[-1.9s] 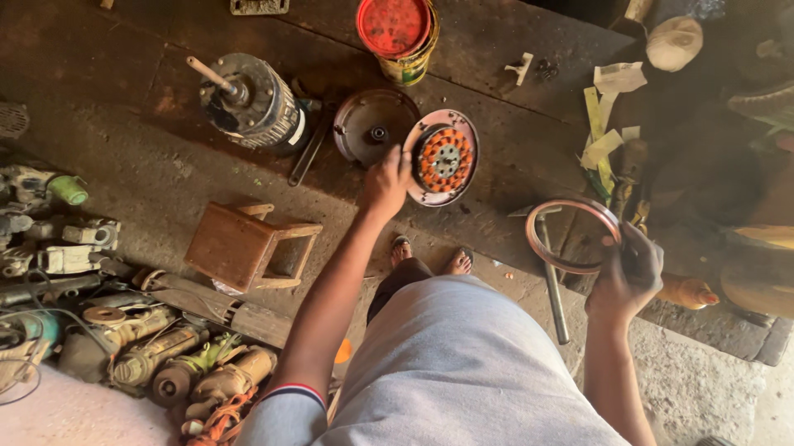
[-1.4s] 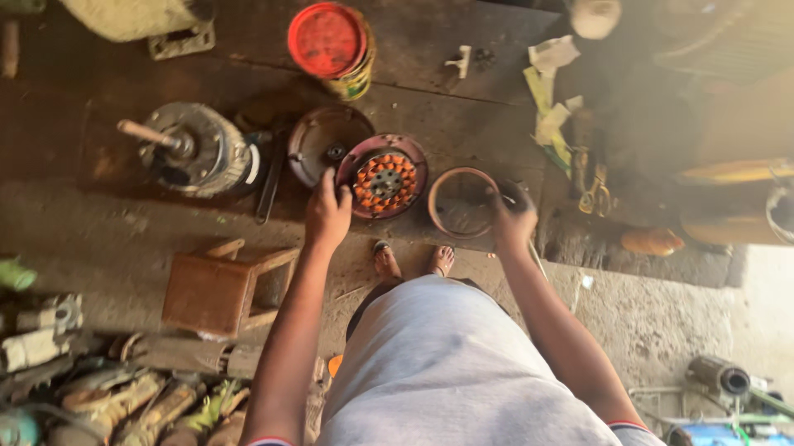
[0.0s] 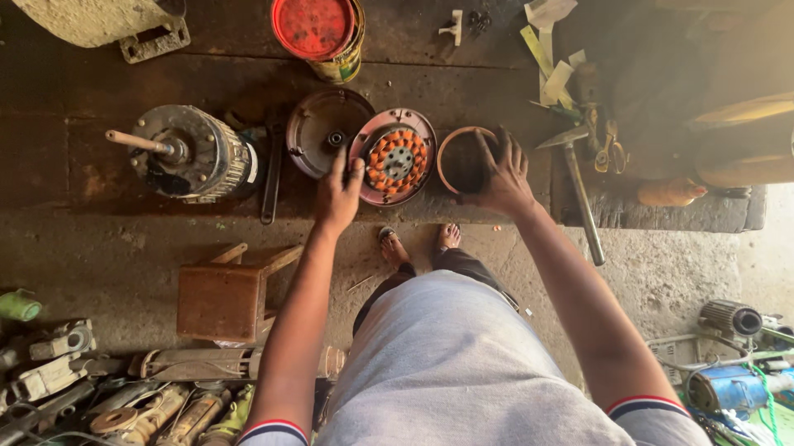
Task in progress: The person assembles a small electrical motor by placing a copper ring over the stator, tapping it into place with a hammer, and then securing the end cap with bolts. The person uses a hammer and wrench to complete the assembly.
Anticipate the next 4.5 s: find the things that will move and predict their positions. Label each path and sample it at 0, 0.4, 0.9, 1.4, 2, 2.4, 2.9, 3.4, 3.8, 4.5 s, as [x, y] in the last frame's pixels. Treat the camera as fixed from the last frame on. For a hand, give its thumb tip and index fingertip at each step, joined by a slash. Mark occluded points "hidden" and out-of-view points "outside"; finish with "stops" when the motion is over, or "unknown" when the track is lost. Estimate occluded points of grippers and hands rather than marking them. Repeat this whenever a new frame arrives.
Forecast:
copper-wound stator in maroon housing: [396, 159] [408, 152] [465, 175] [454, 185] [458, 181] [452, 182] [453, 180] [460, 167] [467, 164] [527, 174]
copper ring: [470, 161] [497, 171] [476, 170] [458, 186] [462, 185] [456, 186] [455, 185] [461, 170] [469, 166] [534, 180]
left hand: [361, 159]/[343, 139] [375, 153]/[369, 132] [413, 171]/[423, 143] [399, 182]/[413, 153] [390, 179]/[408, 148] [394, 184]/[407, 150] [391, 184]/[404, 149] [392, 166]/[402, 133] [412, 159]/[412, 126] [519, 216]/[491, 145]
right hand: [451, 205]/[477, 125] [473, 208]/[514, 141] [444, 224]/[510, 133] [427, 234]/[493, 150] [472, 234]/[547, 137] [433, 243]/[477, 141] [431, 237]/[483, 143] [526, 164]/[500, 145] [538, 158]/[514, 141] [587, 161]/[537, 137]

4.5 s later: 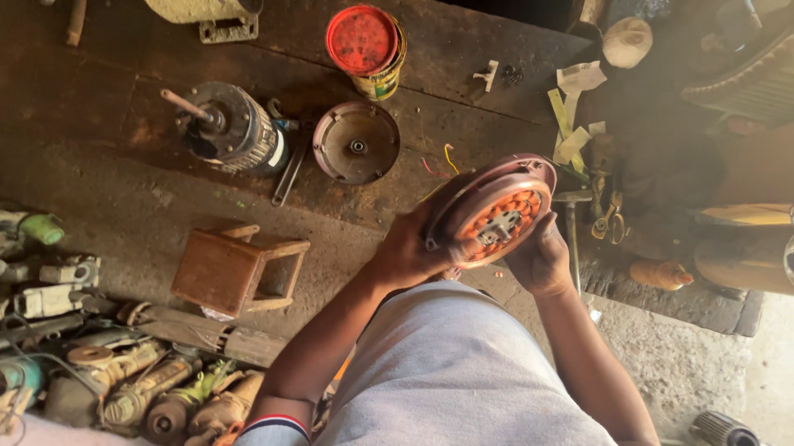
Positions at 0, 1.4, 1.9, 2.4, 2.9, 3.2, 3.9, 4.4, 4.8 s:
copper-wound stator in maroon housing: [494, 213] [545, 239] [549, 253] [515, 226] [517, 231] [513, 233] [498, 205] [492, 186] [495, 189]
copper ring: [499, 221] [554, 246] [556, 265] [520, 231] [517, 232] [514, 234] [501, 204] [495, 184] [497, 187]
hammer: [572, 242] [572, 242] [572, 242] [572, 242] [572, 242] [572, 242] [577, 249] [630, 258] [608, 292]
left hand: [470, 245]/[464, 180] [560, 290]/[548, 223] [542, 312]/[544, 253] [499, 254]/[484, 204] [457, 234]/[459, 202] [455, 234]/[459, 206] [451, 218]/[452, 191] [447, 202]/[446, 179] [454, 202]/[443, 169]
right hand: [553, 216]/[517, 186] [558, 227]/[530, 200] [574, 241]/[559, 197] [572, 217]/[543, 198] [512, 252]/[504, 211] [509, 250]/[503, 209] [564, 251]/[588, 222] [618, 276]/[635, 253] [591, 290]/[590, 288]

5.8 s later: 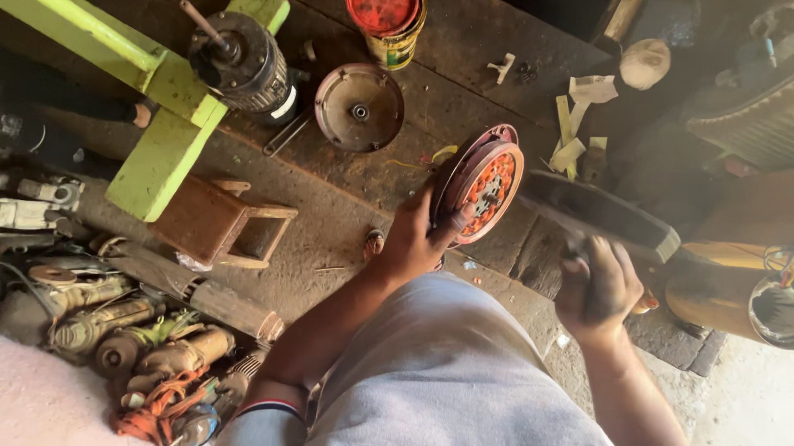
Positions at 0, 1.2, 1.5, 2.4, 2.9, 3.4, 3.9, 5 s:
copper-wound stator in maroon housing: [479, 187] [469, 188] [458, 178] [461, 170] [455, 185] [469, 201] [470, 203] [465, 178]
copper ring: [488, 193] [472, 193] [459, 177] [463, 169] [463, 189] [476, 207] [477, 208] [466, 177]
hammer: [586, 242] [575, 201] [593, 264] [508, 268] [549, 248] [545, 193] [521, 236] [552, 241]
left hand: [471, 212]/[460, 164] [424, 191]/[423, 153] [408, 176]/[414, 146] [415, 170]/[417, 136] [431, 199]/[424, 158] [445, 213]/[438, 170] [459, 215]/[449, 173] [419, 177]/[419, 147]
right hand: [570, 247]/[581, 229] [577, 238]/[591, 206] [569, 267]/[575, 252] [520, 273]/[509, 269] [549, 260]/[554, 242] [561, 225]/[561, 190] [528, 255]/[525, 226] [558, 265]/[569, 246]

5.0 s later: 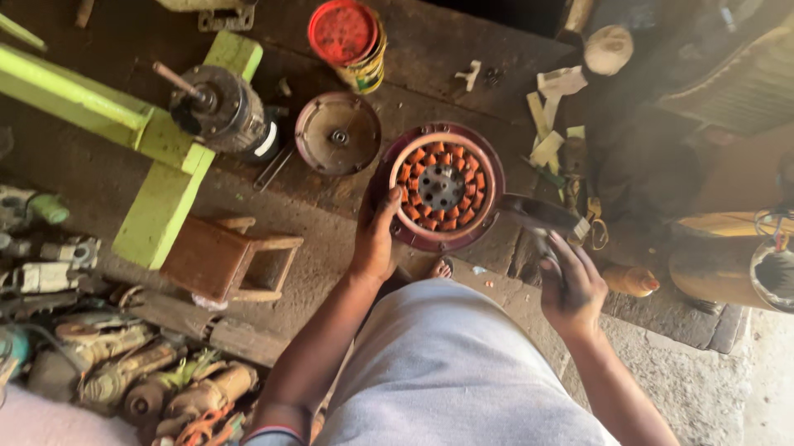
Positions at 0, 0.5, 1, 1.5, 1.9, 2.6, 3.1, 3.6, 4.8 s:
copper-wound stator in maroon housing: [440, 187] [439, 179] [432, 198] [440, 203] [422, 193] [397, 201] [390, 201] [341, 172] [428, 167]
copper ring: [442, 186] [440, 178] [432, 198] [440, 203] [423, 193] [398, 201] [392, 201] [346, 174] [431, 169]
hammer: [543, 235] [499, 265] [542, 242] [537, 238] stops
left hand: [395, 192]/[393, 163] [393, 189]/[389, 159] [377, 194]/[389, 163] [379, 189]/[398, 161] [364, 175]/[385, 153] [344, 178]/[367, 157] [326, 179]/[348, 154] [312, 173]/[315, 150] [399, 167]/[392, 142]
right hand: [546, 260]/[554, 240] [512, 275]/[506, 267] [529, 239]/[537, 226] [412, 228]/[423, 179] [390, 217]/[409, 173] [369, 213]/[395, 172] [425, 233]/[444, 199] [443, 248]/[453, 236] [484, 78]/[488, 63]

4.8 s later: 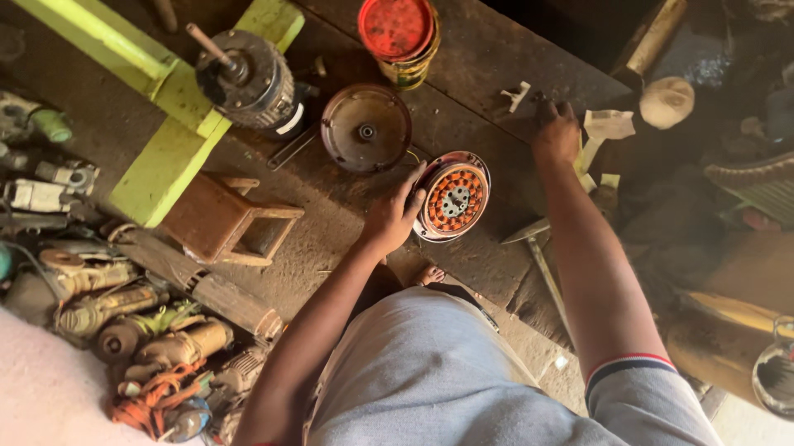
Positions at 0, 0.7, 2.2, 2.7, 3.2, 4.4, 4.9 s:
copper-wound stator in maroon housing: [453, 197] [447, 201] [445, 198] [443, 196] [446, 192] [453, 182] [448, 169]
copper ring: [457, 199] [450, 204] [448, 201] [446, 198] [450, 194] [458, 182] [452, 167]
round maroon end cap: [366, 129] [366, 129] [366, 129] [366, 129] [366, 129] [360, 131] [436, 135]
left hand: [424, 191]/[422, 161] [416, 196]/[415, 170] [416, 195]/[415, 167] [437, 171]/[435, 157] [431, 163]/[433, 152] [328, 147]/[305, 124] [377, 166]/[359, 139]
right hand: [530, 111]/[538, 96] [458, 217]/[462, 206] unknown

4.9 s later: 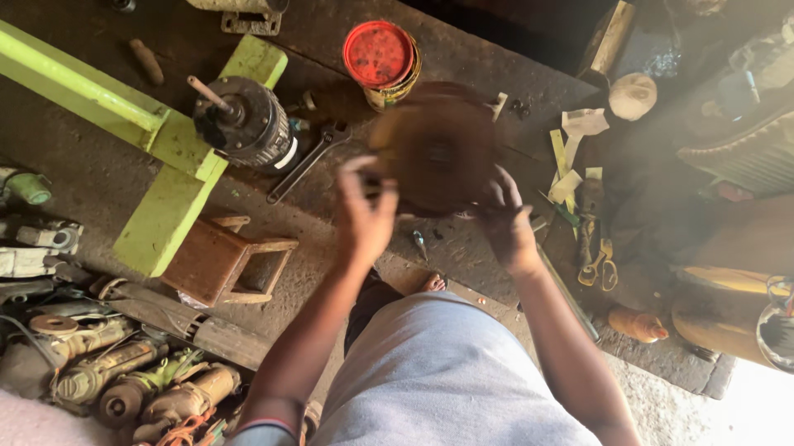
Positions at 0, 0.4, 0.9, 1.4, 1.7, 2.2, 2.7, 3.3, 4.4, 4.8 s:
copper-wound stator in maroon housing: [450, 180] [446, 171] [446, 171] [459, 200] [455, 209] [456, 200] [452, 210] [454, 208] [442, 209] [442, 208]
copper ring: [454, 177] [448, 166] [448, 166] [464, 200] [459, 209] [461, 202] [456, 210] [459, 209] hidden hidden
round maroon end cap: [437, 150] [580, 192] [568, 226] [577, 233] [578, 230] [534, 226] [542, 228] [533, 222] [457, 214] [458, 214]
small blue and silver tool: [419, 243] [419, 243] [350, 151] stops
left hand: [388, 185]/[370, 162] [426, 224]/[425, 213] [385, 157]/[377, 148] [430, 199]/[418, 188] [419, 195]/[415, 185] [433, 180]/[431, 160] [430, 173]/[436, 173] [424, 186]/[426, 186] [417, 196]/[422, 192] [436, 206]/[419, 190]
right hand: [533, 205]/[499, 163] [656, 244]/[592, 167] [639, 275]/[568, 204] [642, 293]/[578, 212] [634, 288]/[576, 199] [591, 282]/[540, 202] [584, 274]/[566, 210] [540, 278]/[545, 207] [426, 260]/[466, 202] [425, 260]/[466, 203]

